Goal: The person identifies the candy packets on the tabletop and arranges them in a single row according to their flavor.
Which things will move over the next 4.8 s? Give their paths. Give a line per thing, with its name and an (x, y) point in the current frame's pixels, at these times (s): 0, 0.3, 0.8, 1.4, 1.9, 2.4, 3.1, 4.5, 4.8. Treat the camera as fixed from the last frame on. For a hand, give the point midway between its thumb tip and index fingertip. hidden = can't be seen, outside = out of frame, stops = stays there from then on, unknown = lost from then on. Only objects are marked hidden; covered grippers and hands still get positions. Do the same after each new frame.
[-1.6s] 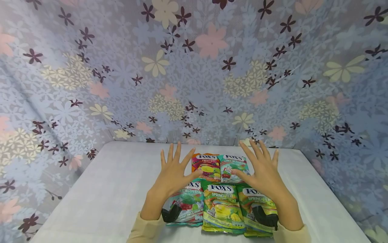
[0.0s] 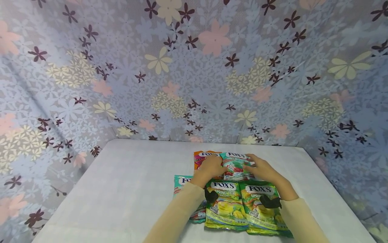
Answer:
teal Fox's Mint Blossom candy packet: (237, 166) (237, 166) (236, 166) (237, 164) (238, 159) (237, 158) (224, 160) (180, 157) (171, 157)
left hand: (229, 169) (228, 169) (229, 168) (230, 160) (233, 154) (230, 154) (217, 156) (173, 154) (165, 154)
right hand: (248, 160) (251, 161) (254, 166) (254, 163) (256, 155) (255, 154) (242, 156) (197, 153) (190, 152)

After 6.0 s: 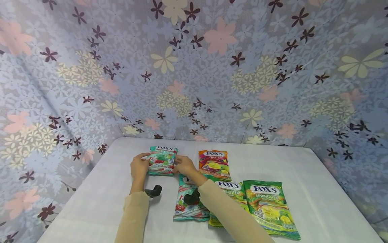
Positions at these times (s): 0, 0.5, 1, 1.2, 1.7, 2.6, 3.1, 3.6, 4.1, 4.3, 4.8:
teal Fox's Mint Blossom candy packet: (192, 198) (192, 198) (192, 198) (192, 198) (192, 198) (195, 196) (196, 197) (196, 196) (195, 192) (197, 186) (211, 168)
left hand: (154, 157) (154, 159) (153, 158) (154, 156) (173, 159) (187, 180) (188, 182) (188, 183) (185, 179) (186, 174) (196, 157)
right hand: (179, 162) (177, 164) (177, 163) (179, 163) (192, 164) (211, 181) (216, 186) (214, 189) (212, 183) (213, 176) (226, 162)

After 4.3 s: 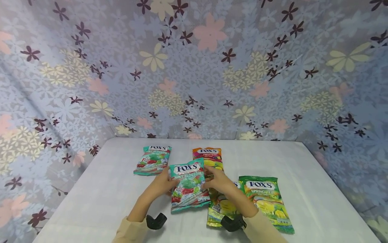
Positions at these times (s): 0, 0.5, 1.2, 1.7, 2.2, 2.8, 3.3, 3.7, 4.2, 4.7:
teal Fox's Mint Blossom candy packet: (189, 186) (202, 168) (206, 168) (205, 170) (203, 169) (191, 168) (180, 162) (177, 160) stops
left hand: (180, 173) (190, 156) (195, 156) (194, 157) (193, 157) (183, 159) (173, 157) (171, 154) stops
right hand: (207, 174) (220, 159) (225, 161) (223, 164) (221, 164) (209, 163) (197, 160) (194, 158) (193, 159) (192, 161)

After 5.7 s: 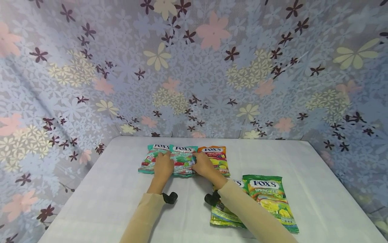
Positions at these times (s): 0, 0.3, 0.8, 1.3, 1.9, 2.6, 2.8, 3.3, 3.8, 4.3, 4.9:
left hand: (176, 154) (178, 152) (202, 156) (204, 162) (205, 159) (209, 154) (209, 154) (210, 154) (210, 155) stops
right hand: (197, 159) (199, 159) (215, 154) (228, 154) (229, 159) (233, 155) stops

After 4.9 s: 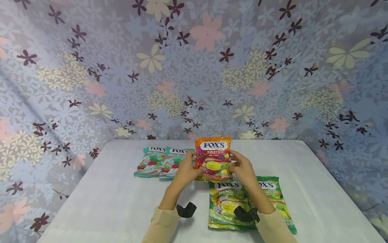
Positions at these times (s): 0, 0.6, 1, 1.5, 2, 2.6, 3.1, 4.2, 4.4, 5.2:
orange and purple Fox's Fruits candy packet: (213, 159) (213, 160) (212, 161) (209, 162) (206, 161) stops
left hand: (207, 160) (207, 160) (205, 159) (199, 158) (198, 157) (198, 160) (198, 159) (202, 165) (208, 177) (216, 196)
right hand: (232, 157) (231, 157) (229, 158) (226, 160) (223, 159) (220, 161) (220, 162) (227, 162) (232, 168) (249, 186)

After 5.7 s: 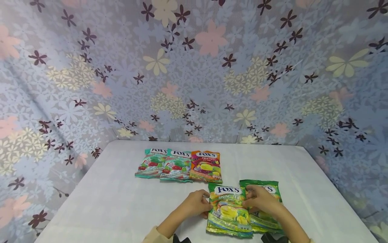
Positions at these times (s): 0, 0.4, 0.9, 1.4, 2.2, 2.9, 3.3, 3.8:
green Fox's Spring Tea candy packet: (229, 209) (229, 211) (226, 199) (225, 194) (224, 194) (224, 195) (228, 191) (234, 178)
left hand: (217, 202) (217, 204) (215, 192) (214, 188) (213, 188) (214, 189) (218, 183) (225, 170)
right hand: (248, 194) (247, 197) (244, 186) (244, 180) (243, 179) (243, 179) (247, 178) (251, 171)

